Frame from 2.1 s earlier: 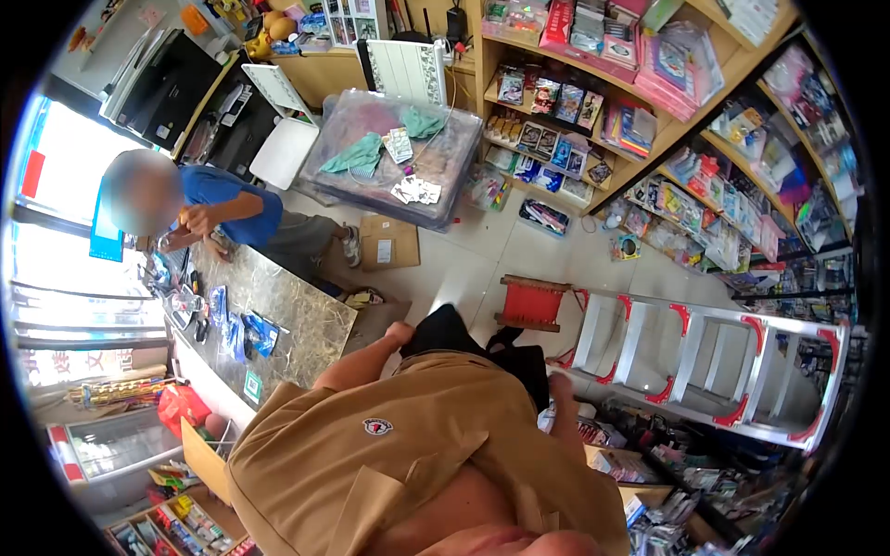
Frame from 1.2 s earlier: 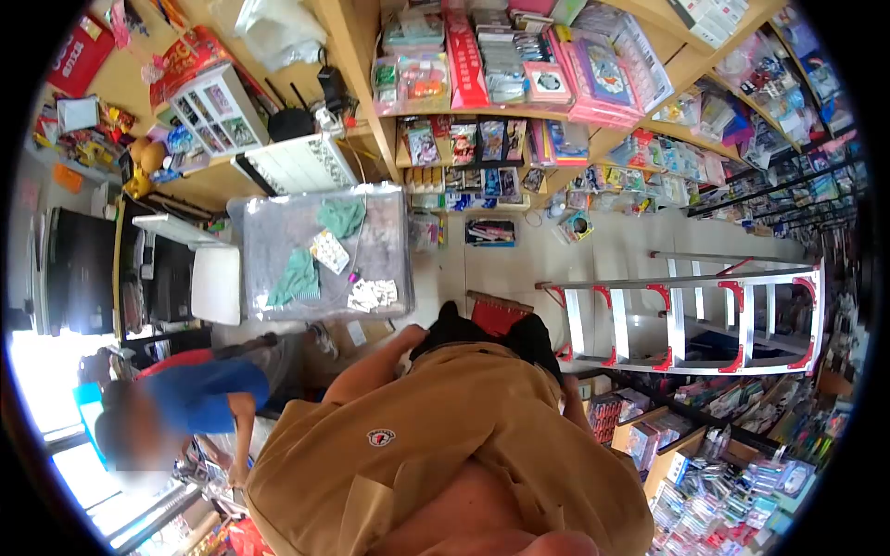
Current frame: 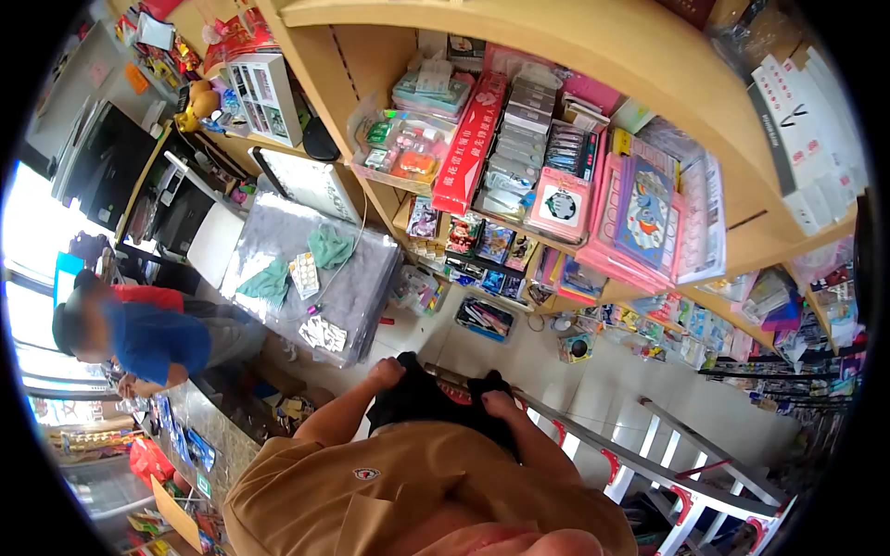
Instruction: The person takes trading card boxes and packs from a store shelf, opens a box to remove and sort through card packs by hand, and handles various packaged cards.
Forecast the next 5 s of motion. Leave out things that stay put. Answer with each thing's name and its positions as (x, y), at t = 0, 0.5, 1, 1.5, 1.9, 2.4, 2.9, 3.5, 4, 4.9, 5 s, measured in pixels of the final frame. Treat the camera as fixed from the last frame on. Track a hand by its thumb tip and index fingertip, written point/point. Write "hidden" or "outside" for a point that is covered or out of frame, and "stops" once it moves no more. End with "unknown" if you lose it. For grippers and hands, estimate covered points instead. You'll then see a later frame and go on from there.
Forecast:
black tray of card packs: (491, 243) (491, 243) (491, 243) (491, 243) (491, 243) (491, 243) (491, 243) (497, 245) (486, 247) (455, 288) (449, 296)
left hand: (408, 368)/(398, 370) (424, 368)/(418, 344) (418, 375)/(415, 364) (423, 357)/(418, 354) (433, 330)/(428, 329) (440, 332)/(438, 330) (433, 301)/(431, 300) (443, 267)/(442, 264) (440, 255)/(450, 252) (421, 301)/(429, 296) (415, 311)/(423, 306)
right hand: (479, 399)/(481, 400) (458, 364)/(461, 364) (461, 354)/(462, 357) (484, 381)/(488, 383) (459, 387)/(458, 382) (461, 368)/(462, 366) (483, 314)/(486, 307) (488, 273)/(484, 264) (477, 280)/(472, 268) (530, 235)/(550, 222) (511, 201)/(548, 184)

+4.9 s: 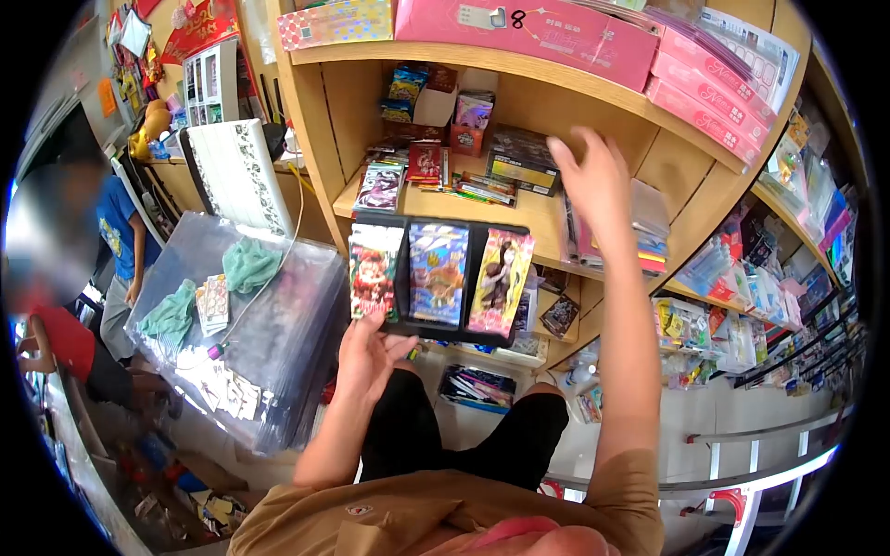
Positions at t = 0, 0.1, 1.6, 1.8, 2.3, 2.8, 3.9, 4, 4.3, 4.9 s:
black tray of card packs: (438, 278) (428, 297) (457, 246) (477, 219) (502, 204) (504, 212) stops
dark NBA trading card box: (524, 157) (524, 157) (607, 218) (640, 287) (572, 404) (525, 405) (511, 363) (512, 364) (510, 365) (517, 363)
left hand: (376, 312)/(391, 308) (367, 335)/(381, 329) (407, 272)/(421, 269) (432, 247)/(440, 247) (457, 219)/(456, 228) (485, 267)/(493, 294) (506, 389)/(492, 353) (508, 390)/(494, 354) (512, 396)/(497, 355) (493, 392)/(488, 353)
right hand: (553, 146)/(576, 133) (509, 126)/(553, 109) (630, 237)/(637, 151) (660, 338)/(686, 219) (576, 454)/(607, 365) (528, 445)/(551, 370) (508, 379)/(539, 319) (510, 380)/(539, 319) (513, 383)/(541, 320) (557, 350)/(554, 303)

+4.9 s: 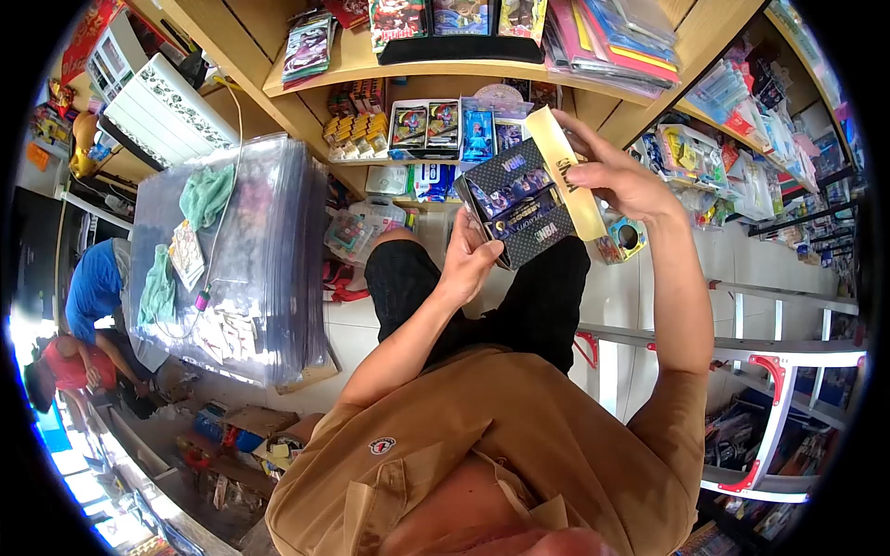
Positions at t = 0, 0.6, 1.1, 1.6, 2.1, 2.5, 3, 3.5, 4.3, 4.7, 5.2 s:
dark NBA trading card box: (521, 202) (517, 206) (518, 207) (514, 217) (510, 225) (500, 219) (491, 223) (498, 222) (496, 219) (498, 229) (485, 279)
left hand: (501, 242)/(485, 196) (514, 245)/(485, 198) (505, 248)/(480, 202) (496, 265)/(473, 215) (490, 273)/(474, 228) (493, 260)/(467, 226) (485, 258)/(460, 224) (491, 258)/(463, 225) (491, 263)/(467, 229) (498, 269)/(469, 237) (482, 312)/(455, 285)
right hand: (570, 174)/(551, 120) (541, 215)/(538, 128) (608, 153)/(563, 121) (636, 139)/(632, 126) (570, 192)/(568, 180) (570, 218)/(573, 198) (534, 258)/(542, 241) (551, 255)/(564, 234) (537, 244)/(545, 207) (565, 241)/(562, 212) (523, 288)/(522, 256)

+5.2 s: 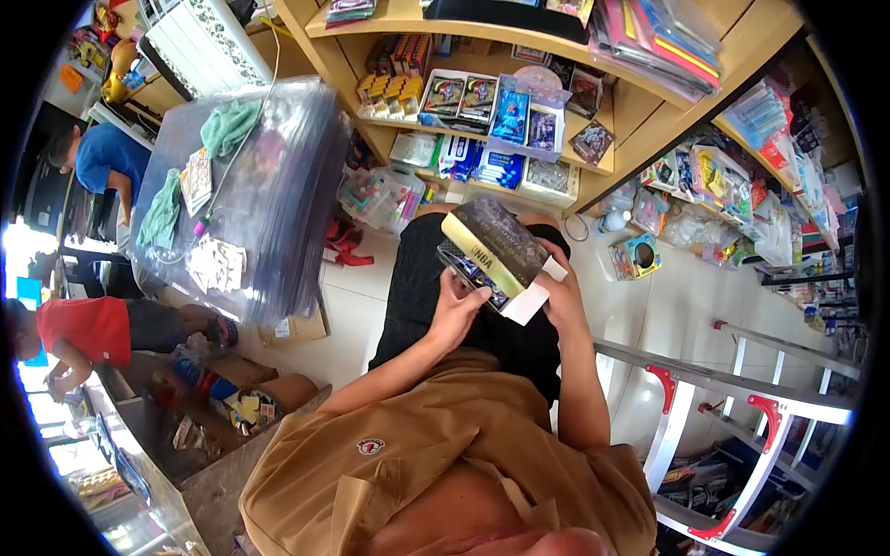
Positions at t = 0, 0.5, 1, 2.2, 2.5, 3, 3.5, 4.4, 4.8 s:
dark NBA trading card box: (494, 257) (483, 277) stops
left hand: (483, 290)/(461, 258) (457, 236)/(454, 229) (467, 224)/(466, 211) (452, 282)/(454, 277) (450, 278)/(452, 270) (453, 280)/(455, 271) stops
right hand: (532, 273)/(536, 241) (519, 271)/(526, 245) (510, 220)/(535, 168) (478, 267)/(496, 218) (477, 269)/(499, 220) (476, 263)/(494, 218) stops

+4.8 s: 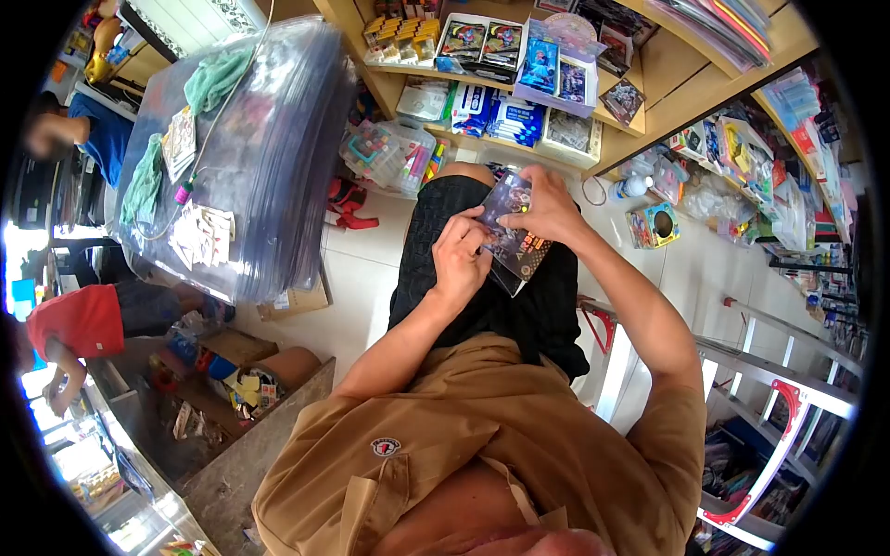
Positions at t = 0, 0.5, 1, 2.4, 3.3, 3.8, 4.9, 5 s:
left hand: (480, 248)/(485, 241) (494, 244)/(494, 224) (488, 243)/(493, 208) (504, 199)/(498, 192) stops
right hand: (506, 222)/(526, 176) (521, 217)/(513, 199) (520, 225)/(505, 208) (519, 190)/(542, 164) (517, 190)/(543, 167) (518, 189)/(541, 168) (525, 190)/(533, 176) (526, 187)/(533, 175)

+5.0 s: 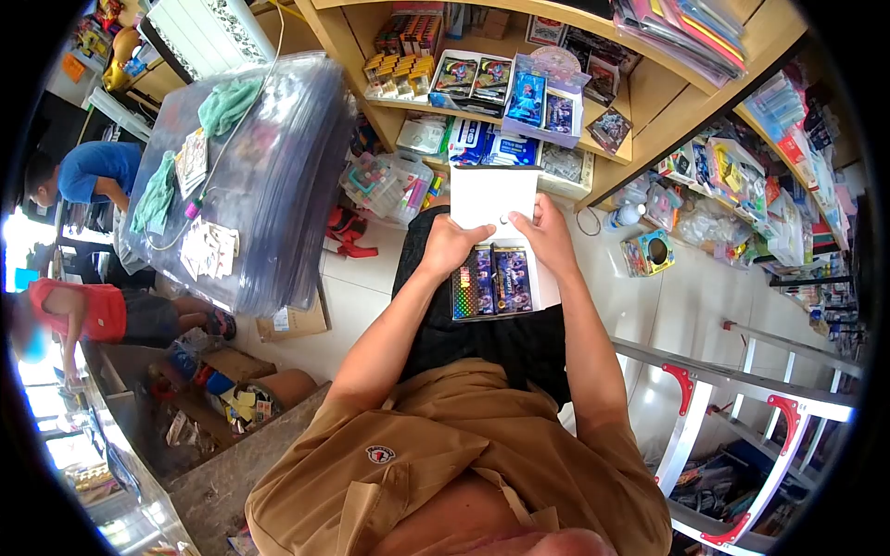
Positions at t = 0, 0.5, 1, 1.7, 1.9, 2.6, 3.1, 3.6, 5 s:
left hand: (492, 230)/(489, 222) (491, 221)/(486, 219) (490, 221)/(486, 220) (489, 221)/(486, 219) (489, 221)/(485, 218) (493, 224)/(488, 217) (493, 225)/(491, 216) (495, 226)/(495, 218) (480, 210)/(479, 208)
right hand: (511, 216)/(519, 205) (507, 214)/(522, 203) (513, 212)/(523, 203) (512, 212)/(520, 205) (508, 213)/(528, 190) (517, 218)/(499, 162) (512, 218)/(502, 166) (513, 220)/(501, 166) (492, 215)/(497, 175)

